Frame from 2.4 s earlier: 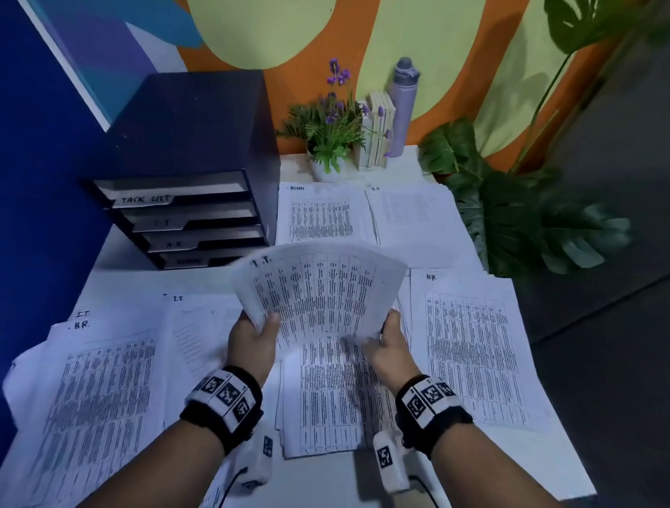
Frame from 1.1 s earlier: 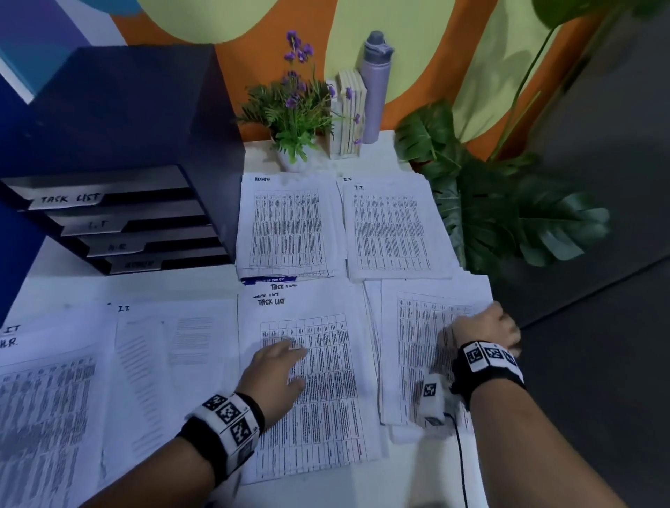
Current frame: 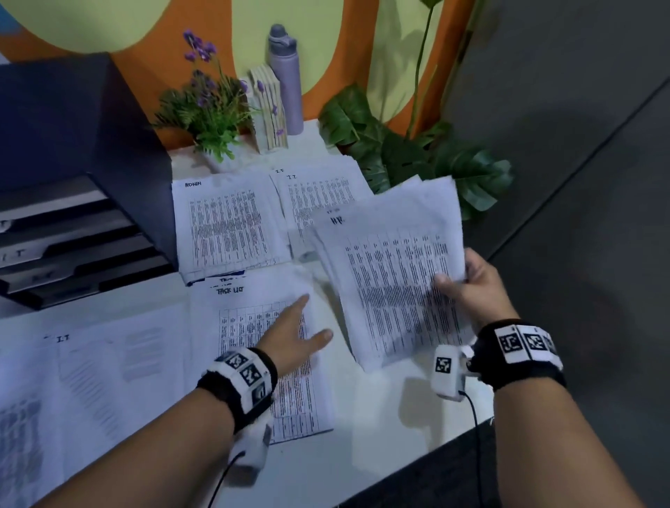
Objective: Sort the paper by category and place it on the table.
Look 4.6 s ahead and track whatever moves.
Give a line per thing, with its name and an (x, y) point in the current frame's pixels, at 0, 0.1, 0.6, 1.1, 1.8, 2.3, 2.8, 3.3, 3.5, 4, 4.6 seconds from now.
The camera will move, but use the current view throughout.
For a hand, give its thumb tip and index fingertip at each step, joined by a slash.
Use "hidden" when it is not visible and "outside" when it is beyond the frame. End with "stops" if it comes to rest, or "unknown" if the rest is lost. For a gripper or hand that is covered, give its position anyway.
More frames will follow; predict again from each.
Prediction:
H.R. paper stack: (396, 274) (387, 250) (383, 258) (373, 329) (395, 311) stops
H.R. sheets with printed table: (21, 440) (21, 440) (21, 440) (21, 440) (21, 440) (21, 440) outside outside outside (67, 475) (76, 491)
Task List sheet: hidden hidden hidden hidden hidden hidden hidden outside outside outside (11, 452)
left hand: (333, 330)/(308, 290) (339, 298)/(308, 260) (323, 279)/(316, 258) (283, 451)/(298, 362) (320, 416)/(316, 351) (83, 423)/(62, 405) outside outside outside outside outside
right hand: (435, 278)/(437, 262) (434, 261)/(436, 234) (415, 276)/(432, 243) (419, 304)/(423, 281) (358, 327)/(356, 300) (205, 379)/(214, 380) (105, 451)/(98, 447) (96, 418)/(97, 420) (122, 408)/(115, 399) (186, 377)/(184, 388) (187, 389)/(170, 381)

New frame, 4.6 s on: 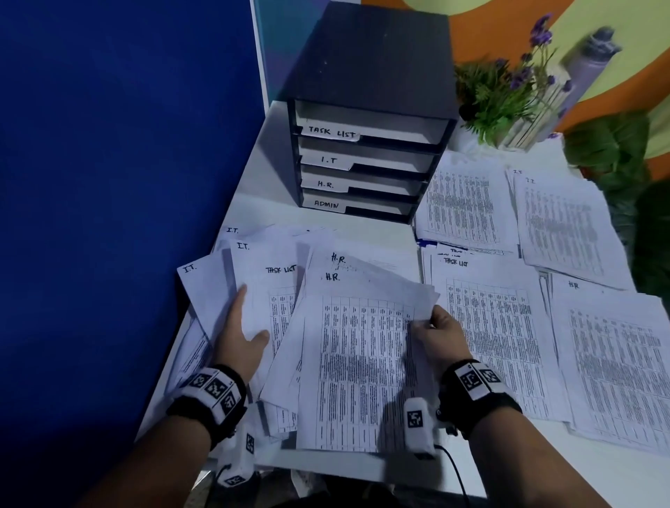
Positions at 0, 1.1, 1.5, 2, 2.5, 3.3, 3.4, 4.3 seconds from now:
H.R. sheets with printed table: (361, 361) (353, 366) (361, 352) (387, 292) (555, 277) (619, 361) stops
Task List sheet: (281, 304) (286, 290) (288, 284) (369, 279) (476, 272) (541, 306) (531, 304) (487, 295)
blank I.T. sheet: (251, 278) (287, 247) (269, 264) (297, 232) (464, 176) (520, 211) (503, 208) (442, 229)
left hand: (266, 332)/(251, 288) (286, 338)/(287, 331) (298, 317)/(294, 321) (334, 279)/(327, 281) (480, 257)/(508, 238) (553, 271)/(558, 212) (525, 260)/(516, 206) (470, 267)/(467, 246)
right hand: (414, 327)/(408, 314) (400, 323)/(397, 318) (411, 308)/(412, 297) (453, 320)/(460, 317) (638, 309)/(640, 272) (606, 309)/(594, 300) (594, 304)/(587, 298) (569, 277)/(586, 255)

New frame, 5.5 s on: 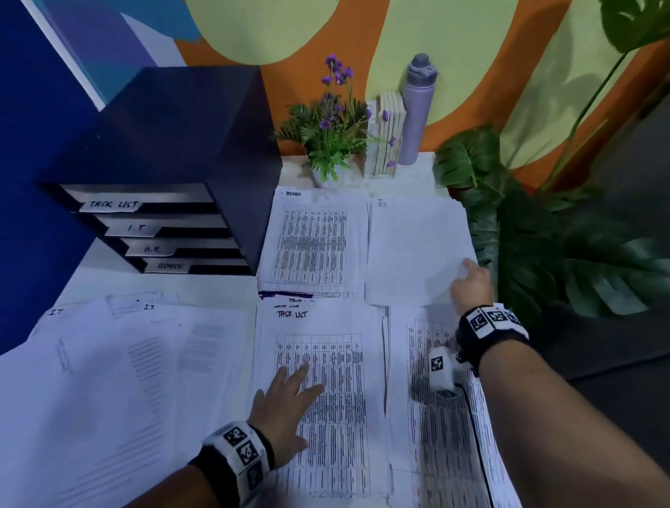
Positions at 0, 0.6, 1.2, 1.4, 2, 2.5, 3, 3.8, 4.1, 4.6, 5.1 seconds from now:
I.T. sheets with sparse text: (73, 403) (73, 403) (73, 403) (73, 403) (138, 421) (151, 395) (187, 439) (187, 443) (188, 456) (179, 455) (196, 443)
left hand: (307, 438)/(321, 380) (303, 441)/(321, 381) (253, 390)/(252, 349) (143, 398)/(124, 370) (95, 491)/(98, 432) (21, 421)/(24, 418) (85, 448)/(87, 447) (72, 421)/(57, 386) (94, 429)/(82, 393) (97, 412)/(85, 426) (77, 412)/(56, 387)
right hand: (466, 283)/(464, 262) (414, 315)/(407, 298) (361, 348)/(356, 332) (275, 382)/(268, 378) (154, 416)/(185, 361) (192, 380)/(181, 339) (215, 393)/(215, 401) (226, 390)/(225, 387) (224, 394)/(231, 401) (213, 386)/(221, 387) (246, 379)/(238, 382)

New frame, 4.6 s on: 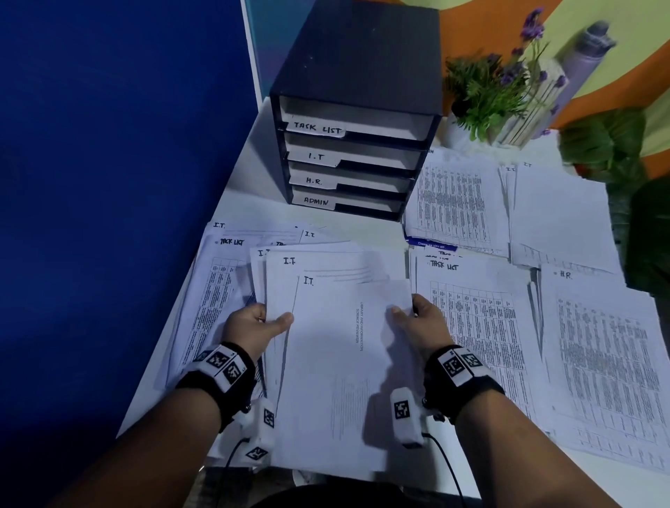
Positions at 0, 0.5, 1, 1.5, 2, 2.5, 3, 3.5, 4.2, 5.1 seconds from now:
I.T. sheets with sparse text: (340, 367) (357, 359) (343, 343) (335, 248) (372, 201) (572, 223) (568, 217) stops
bunch of Task List sheets: (275, 252) (275, 252) (275, 252) (275, 252) (275, 252) (275, 252) (343, 303) (316, 324) (343, 358) (346, 352)
left hand: (293, 316)/(276, 327) (268, 314)/(245, 290) (304, 307)/(295, 276) (297, 255)/(282, 234) (353, 233)/(344, 219) (333, 284)/(318, 264) (300, 301)/(264, 277) (280, 316)/(239, 285) (279, 337)/(271, 354) (272, 333)/(269, 323)
right hand: (391, 309)/(394, 312) (416, 309)/(414, 310) (392, 287)/(398, 280) (386, 271)/(407, 249) (433, 272)/(434, 276) (589, 285)/(592, 281) (578, 264)/(582, 267) (387, 317)/(383, 313) (407, 328)/(407, 334) (414, 331)/(412, 334)

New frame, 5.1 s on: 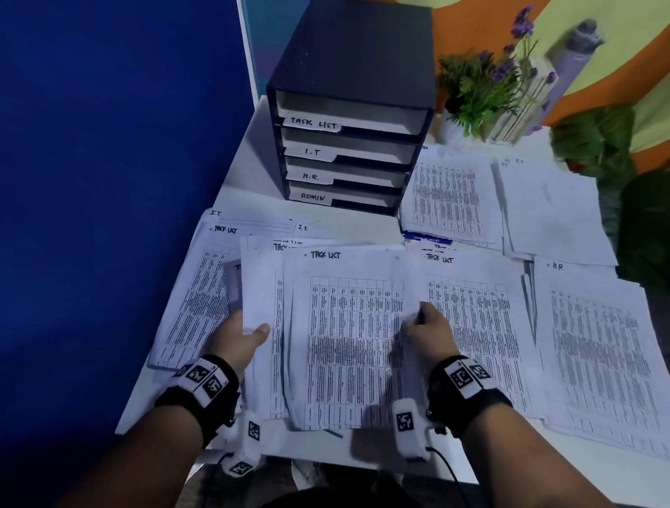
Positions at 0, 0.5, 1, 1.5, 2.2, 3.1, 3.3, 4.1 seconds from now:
bunch of Task List sheets: (343, 335) (343, 333) (338, 342) (351, 353) (343, 330) (348, 261) (378, 246) (474, 325)
left hand: (270, 326)/(267, 316) (260, 309)/(257, 309) (280, 320)/(284, 305) (272, 342)/(228, 298) (282, 300)/(269, 297) (298, 279)/(282, 282) (313, 284)/(308, 275) (411, 336)/(405, 315)
right hand: (411, 322)/(408, 325) (395, 330)/(393, 310) (394, 320)/(406, 288) (415, 323)/(414, 326) (403, 309)/(406, 301) (389, 276)/(396, 253) (418, 267)/(434, 246) (516, 329)/(508, 293)

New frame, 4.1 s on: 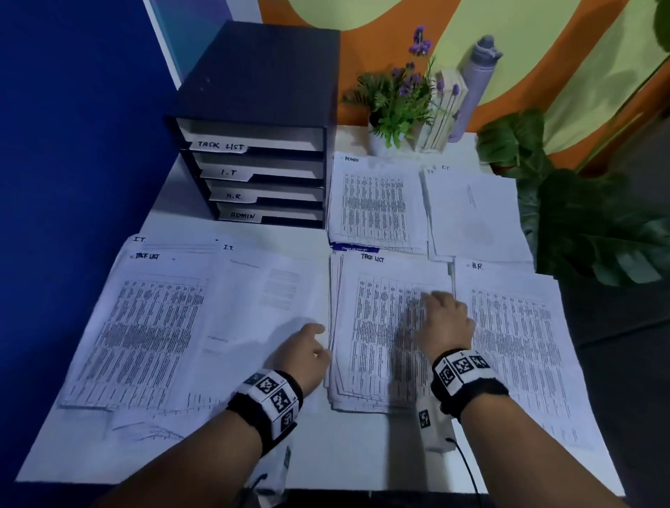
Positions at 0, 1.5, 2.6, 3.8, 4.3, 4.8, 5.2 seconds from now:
mixed Task List and I.T. sheets: (147, 330) (260, 367) (225, 359) (238, 367) (250, 332) (240, 392) (225, 373)
left hand: (327, 348)/(324, 327) (172, 364)/(168, 363) (143, 359)/(125, 343) (161, 366)/(160, 349) (162, 374)/(158, 355) (164, 372)/(163, 351) (140, 355)/(122, 329)
right hand: (432, 330)/(425, 296) (313, 311)/(311, 300) (294, 319)/(294, 315) (279, 334)/(273, 326) (268, 330)/(271, 331) (276, 326)/(276, 329) (264, 310)/(254, 304)

